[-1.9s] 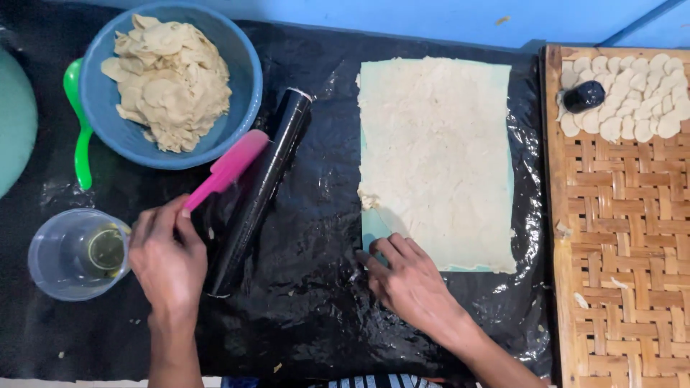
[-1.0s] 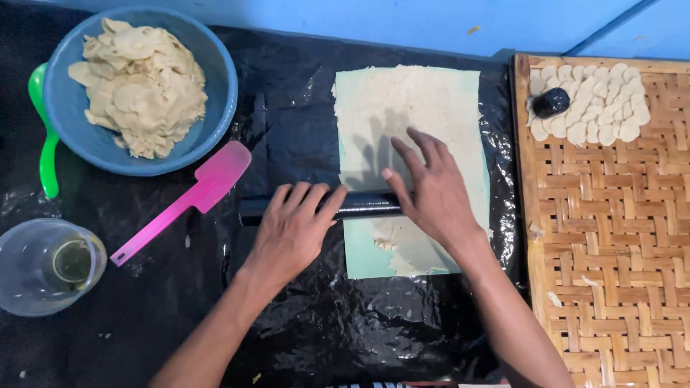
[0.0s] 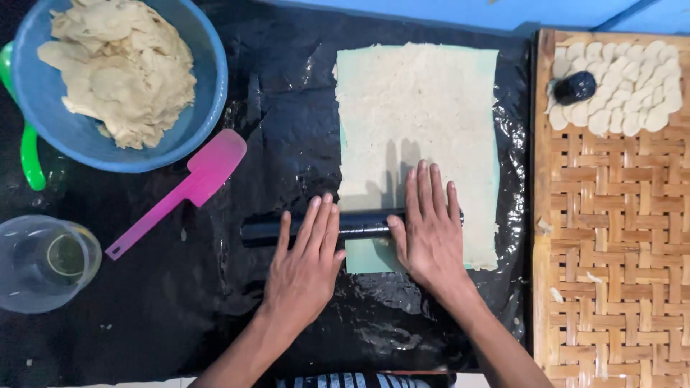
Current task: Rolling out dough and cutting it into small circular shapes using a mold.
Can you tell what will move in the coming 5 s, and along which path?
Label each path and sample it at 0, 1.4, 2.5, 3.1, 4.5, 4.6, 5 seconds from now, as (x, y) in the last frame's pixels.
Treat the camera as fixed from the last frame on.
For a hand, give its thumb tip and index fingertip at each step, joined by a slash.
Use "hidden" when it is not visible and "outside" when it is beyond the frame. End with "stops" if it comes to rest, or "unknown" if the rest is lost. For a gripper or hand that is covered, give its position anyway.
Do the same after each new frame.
black rolling pin: (351, 225) (365, 202) (383, 199) (376, 215) (380, 244) (376, 233) (373, 233)
left hand: (346, 255)/(333, 207) (358, 217)/(339, 177) (362, 214)/(371, 181) (374, 238)/(371, 190) (380, 262)/(371, 218) (387, 243)/(366, 194) (381, 247)/(365, 198)
right hand: (391, 212)/(415, 167) (410, 183)/(426, 146) (430, 210)/(439, 188) (423, 203)/(452, 163) (426, 242)/(444, 202) (422, 223)/(442, 183) (422, 229)/(444, 189)

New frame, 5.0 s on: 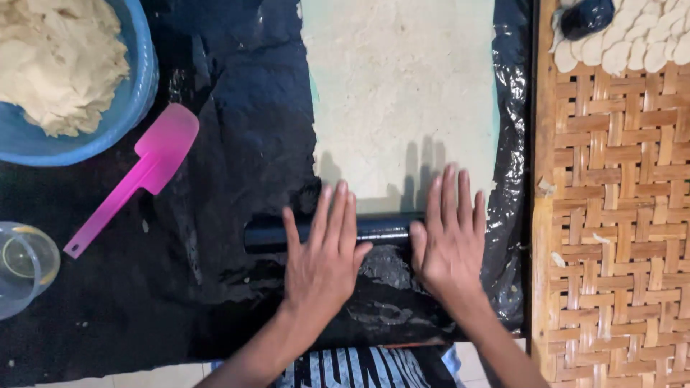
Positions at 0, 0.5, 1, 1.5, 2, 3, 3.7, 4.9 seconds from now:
pink spatula: (139, 175) (139, 175) (139, 175) (171, 215) (39, 159) (31, 168) (62, 130) (286, 261)
black rolling pin: (362, 232) (350, 293) (219, 224) (229, 230) stops
left hand: (371, 246)/(349, 195) (344, 308)/(336, 281) (240, 234)/(197, 214) (141, 254)/(135, 252) (8, 186)/outside (2, 189)/outside (40, 145)/(51, 139) (275, 283)/(274, 261)
right hand: (415, 223)/(437, 177) (428, 297)/(442, 261) (323, 286)/(317, 262) (276, 281)/(269, 255) (164, 214)/(97, 154) (175, 205)/(108, 152) (177, 209)/(110, 154) (345, 287)/(355, 278)

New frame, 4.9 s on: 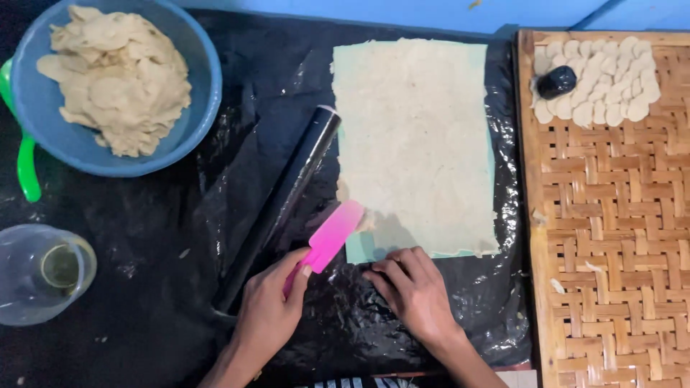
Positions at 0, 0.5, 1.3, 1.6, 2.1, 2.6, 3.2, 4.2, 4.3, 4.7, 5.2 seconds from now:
pink spatula: (310, 262) (305, 233) (221, 196) stops
black rolling pin: (278, 210) (278, 210) (299, 198) (316, 187) (359, 202) (364, 188) (364, 237) (351, 185) (350, 177) (353, 216) (353, 191)
left hand: (309, 267)/(308, 249) (306, 252)/(309, 226) (303, 233)/(275, 194) (309, 206)/(301, 162) (350, 217)/(363, 184) (376, 181)/(356, 138) (354, 275)/(355, 232) (352, 166)/(331, 129) (348, 151)/(328, 115) (363, 232)/(339, 186) (356, 173)/(331, 134)
right hand: (370, 275)/(379, 265) (387, 252)/(392, 244) (380, 219)/(382, 205) (410, 227)/(411, 209) (408, 194)/(423, 159) (416, 158)/(426, 120) (412, 257)/(435, 219) (388, 137)/(395, 99) (387, 122)/(399, 82) (397, 198)/(415, 156) (389, 151)/(409, 111)

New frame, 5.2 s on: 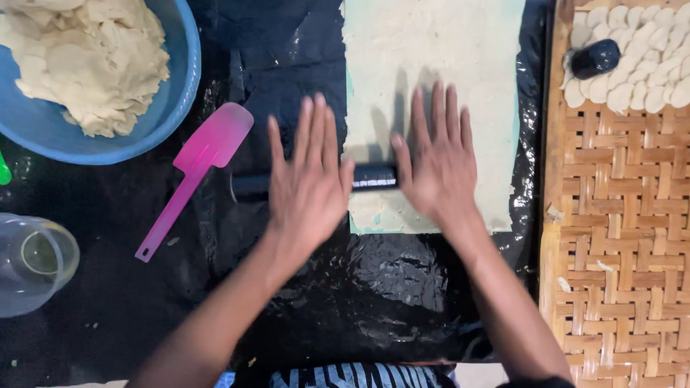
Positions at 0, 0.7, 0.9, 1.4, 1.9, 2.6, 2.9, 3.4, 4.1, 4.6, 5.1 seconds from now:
black rolling pin: (347, 180) (353, 245) (348, 265) (356, 260) (367, 264) (359, 269) (360, 271) (348, 255) (351, 223) (340, 276) (347, 243)
left hand: (352, 160)/(325, 110) (339, 301)/(344, 255) (338, 297)/(342, 256) (355, 281)/(352, 243) (352, 288)/(358, 263) (361, 286)/(362, 253) (363, 289)/(364, 255) (362, 277)/(360, 240) (364, 235)/(339, 183) (337, 293)/(335, 263) (350, 277)/(325, 246)
right hand: (392, 135)/(422, 87) (406, 268)/(432, 231) (405, 283)/(427, 254) (409, 269)/(416, 254) (276, 254)/(275, 232) (390, 234)/(384, 223) (386, 231)/(392, 221) (433, 239)/(434, 215) (415, 197)/(435, 149) (411, 292)/(432, 250) (352, 222)/(348, 180)

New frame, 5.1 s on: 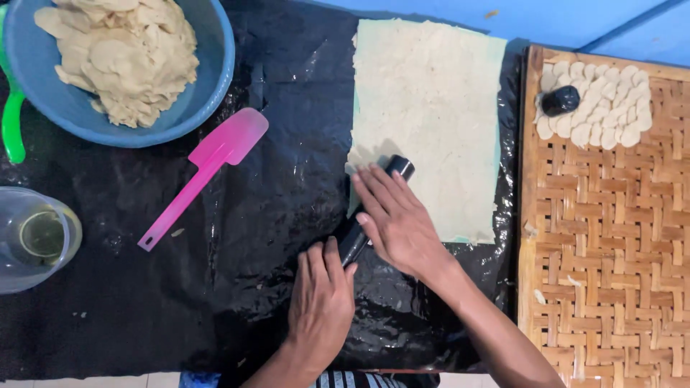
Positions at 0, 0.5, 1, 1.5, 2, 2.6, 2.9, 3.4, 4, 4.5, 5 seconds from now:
pink spatula: (207, 172) (207, 172) (207, 172) (207, 172) (207, 172) (205, 210) (292, 220) (331, 208) (327, 212) (318, 229) (313, 224)
black rolling pin: (354, 235) (325, 216) (348, 215) (336, 201) (323, 190) (562, 220) (553, 219) stops
left hand: (355, 268)/(332, 238) (323, 267)/(287, 234) (349, 274)/(320, 240) (339, 264)/(302, 227) (327, 272)/(297, 240) (219, 224)/(191, 208) (294, 227)/(283, 232) (334, 207)/(321, 219) (334, 206)/(320, 220) (326, 221)/(309, 236) (321, 217)/(309, 226)
right hand: (359, 215)/(357, 176) (258, 188)/(249, 134) (308, 228)/(305, 179) (257, 202)/(255, 142) (301, 216)/(337, 149) (543, 205)/(628, 183) (535, 202)/(600, 182) (535, 206)/(599, 182) stops

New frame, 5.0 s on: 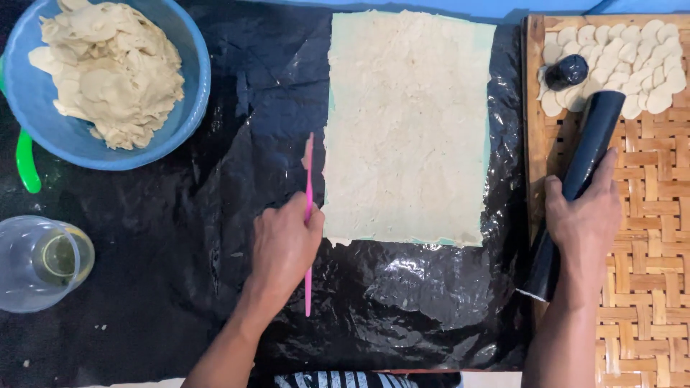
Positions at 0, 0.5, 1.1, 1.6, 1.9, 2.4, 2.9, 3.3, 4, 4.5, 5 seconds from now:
pink spatula: (309, 216) (313, 197) (281, 213) (278, 224) (281, 205) (296, 208) (310, 236) (310, 227) (319, 241) (264, 193) (242, 165)
black rolling pin: (571, 196) (571, 196) (574, 196) (577, 197) (575, 199) (581, 192) (582, 189) (581, 193) (580, 194) (593, 186) (457, 210)
left hand: (316, 208)/(307, 218) (321, 186)/(306, 200) (287, 200)/(280, 218) (282, 209)/(276, 234) (277, 191)/(273, 213) (297, 211)/(289, 216) (326, 239)/(314, 234) (315, 229)/(319, 211) (324, 250)/(330, 230) (276, 205)/(266, 180) (367, 240)/(379, 191)
right hand: (551, 183)/(622, 151) (551, 181)/(619, 154) (553, 181)/(621, 157) (553, 184)/(623, 158) (555, 183)/(625, 160) (558, 178)/(631, 155) (559, 176)/(632, 153) (559, 179)/(628, 157) (558, 181)/(630, 158) (577, 189)/(648, 163) (437, 213)/(487, 184)

